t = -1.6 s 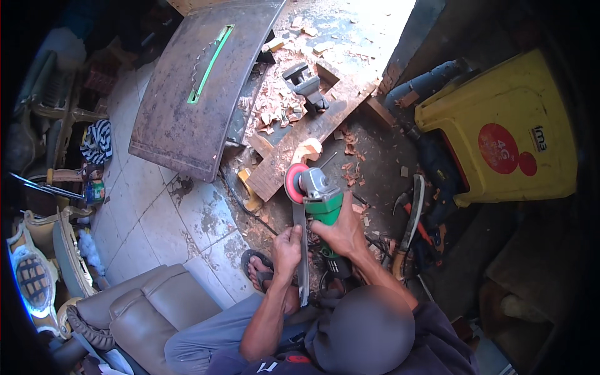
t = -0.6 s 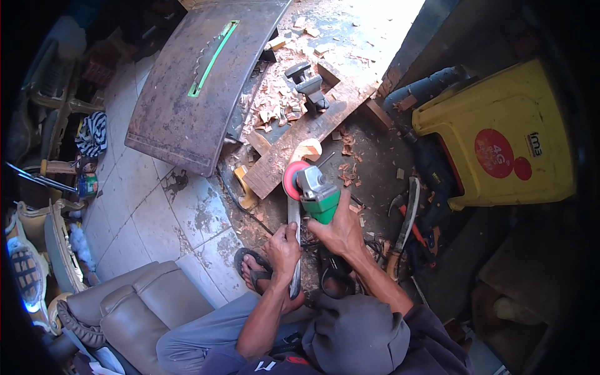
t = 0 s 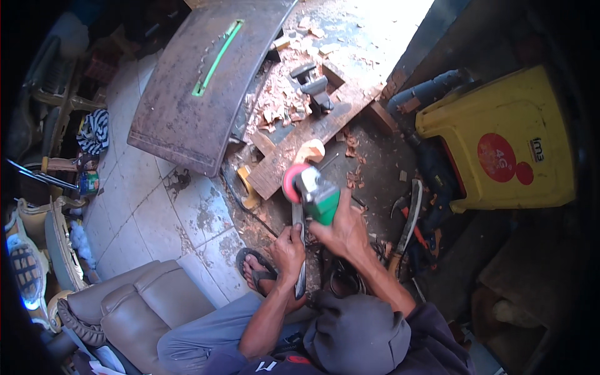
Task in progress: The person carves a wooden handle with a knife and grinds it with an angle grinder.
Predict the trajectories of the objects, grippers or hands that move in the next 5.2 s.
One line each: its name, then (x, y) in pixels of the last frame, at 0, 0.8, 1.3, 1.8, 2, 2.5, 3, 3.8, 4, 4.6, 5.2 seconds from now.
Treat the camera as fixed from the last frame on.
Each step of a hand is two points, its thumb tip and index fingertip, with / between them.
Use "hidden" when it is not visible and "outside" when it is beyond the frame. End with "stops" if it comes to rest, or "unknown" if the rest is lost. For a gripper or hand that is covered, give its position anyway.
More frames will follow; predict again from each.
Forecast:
machete with curved wooden handle: (298, 217) (292, 220) (291, 219) (288, 219) (287, 219) (285, 220) (288, 222) stops
left hand: (296, 226)/(296, 233) (289, 224)/(297, 234) (285, 223)/(293, 235) (282, 222)/(293, 237) (280, 222)/(290, 238) (278, 221)/(287, 238) (282, 226)/(290, 240) (286, 230)/(290, 242) stops

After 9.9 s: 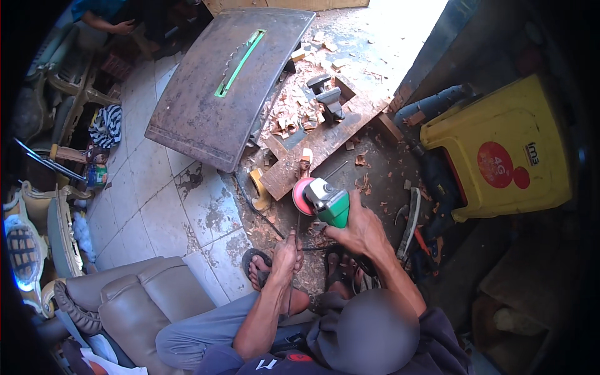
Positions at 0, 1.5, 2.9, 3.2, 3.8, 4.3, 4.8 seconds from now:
machete with curved wooden handle: (297, 230) (283, 221) (284, 227) (283, 221) (282, 225) (289, 227) (291, 221)
left hand: (292, 231)/(299, 247) (281, 222)/(287, 244) (286, 229)/(276, 234) (286, 230)/(274, 234) (288, 226)/(278, 237) (290, 228)/(283, 241) (290, 227)/(285, 240)
right hand: (330, 227)/(350, 200) (328, 226)/(341, 193) (330, 231)/(345, 200) (327, 230)/(344, 200) (324, 230)/(341, 200) (323, 227)/(341, 198) (317, 224)/(339, 200)

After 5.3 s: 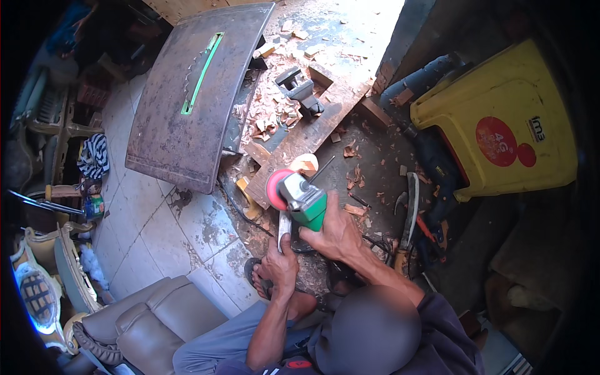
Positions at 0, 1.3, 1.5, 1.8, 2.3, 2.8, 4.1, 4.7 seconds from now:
green angle grinder with red disc: (308, 207) (305, 213) (307, 211) (311, 211) (311, 212) (311, 199) (312, 203) (316, 197)
machete with curved wooden handle: (284, 227) (283, 229) (282, 229) (278, 229) (275, 229) (273, 227) stops
left hand: (286, 234)/(282, 245) (282, 231)/(283, 248) (281, 231)/(285, 246) (273, 228)/(284, 245) (273, 231)/(287, 247) (274, 232)/(284, 247) (272, 231)/(281, 249) (268, 230)/(278, 248)
right hand: (306, 228)/(326, 198) (306, 231)/(326, 202) (309, 231)/(325, 200) (313, 232)/(328, 200) (317, 234)/(328, 194) (319, 222)/(327, 188) stops

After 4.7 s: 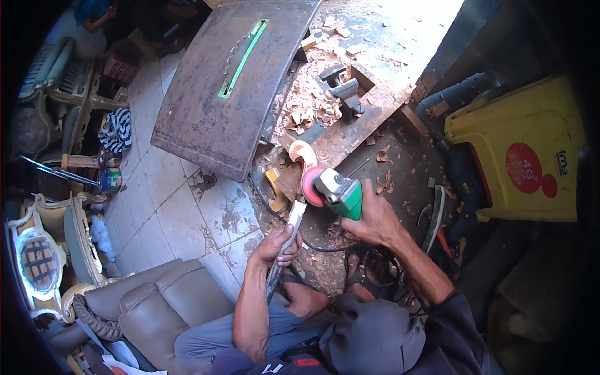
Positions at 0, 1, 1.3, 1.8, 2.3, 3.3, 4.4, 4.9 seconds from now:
green angle grinder with red disc: (345, 198) (338, 199) (337, 203) (343, 206) (348, 203) (356, 199) (352, 208) (354, 223)
left hand: (291, 225)/(298, 244) (291, 223)/(295, 242) (290, 222)/(291, 242) (289, 221)/(287, 239) (290, 221)/(287, 234) (292, 224)/(290, 230) (292, 229)/(289, 227) (299, 241)/(290, 234)
right hand: (345, 223)/(360, 191) (344, 220)/(355, 185) (343, 223)/(355, 189) (349, 227)/(362, 193) (350, 230)/(363, 190) (355, 224)/(370, 189) (354, 229)/(369, 196) (351, 243)/(369, 214)

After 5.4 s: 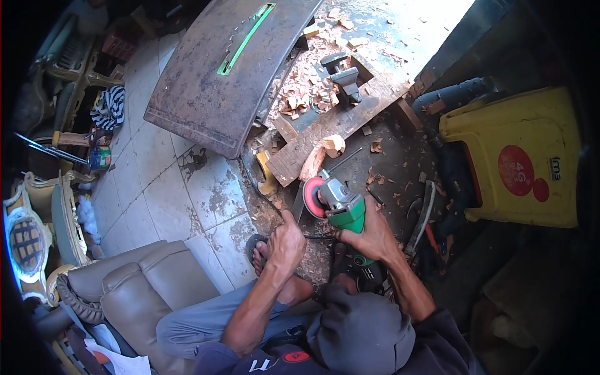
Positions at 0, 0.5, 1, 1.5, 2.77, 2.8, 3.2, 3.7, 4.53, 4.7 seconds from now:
green angle grinder with red disc: (346, 212) (343, 210) (342, 204) (338, 205) (331, 202) (332, 202) (332, 205) (330, 202) (330, 206) (324, 198)
left hand: (296, 233)/(286, 222) (295, 230)/(287, 222) (294, 222)/(289, 216) (294, 220)/(292, 215) (298, 216)/(294, 233) (298, 216)/(294, 233) (296, 216)/(297, 234) (292, 216)/(299, 230) stops
right hand: (340, 231)/(359, 205) (339, 229)/(356, 201) (337, 226)/(355, 199) (333, 227)/(350, 201) (329, 229)/(347, 200) (329, 229)/(347, 200) (328, 225)/(345, 198) (327, 226)/(345, 198) (325, 226)/(345, 197) (325, 221)/(344, 193)

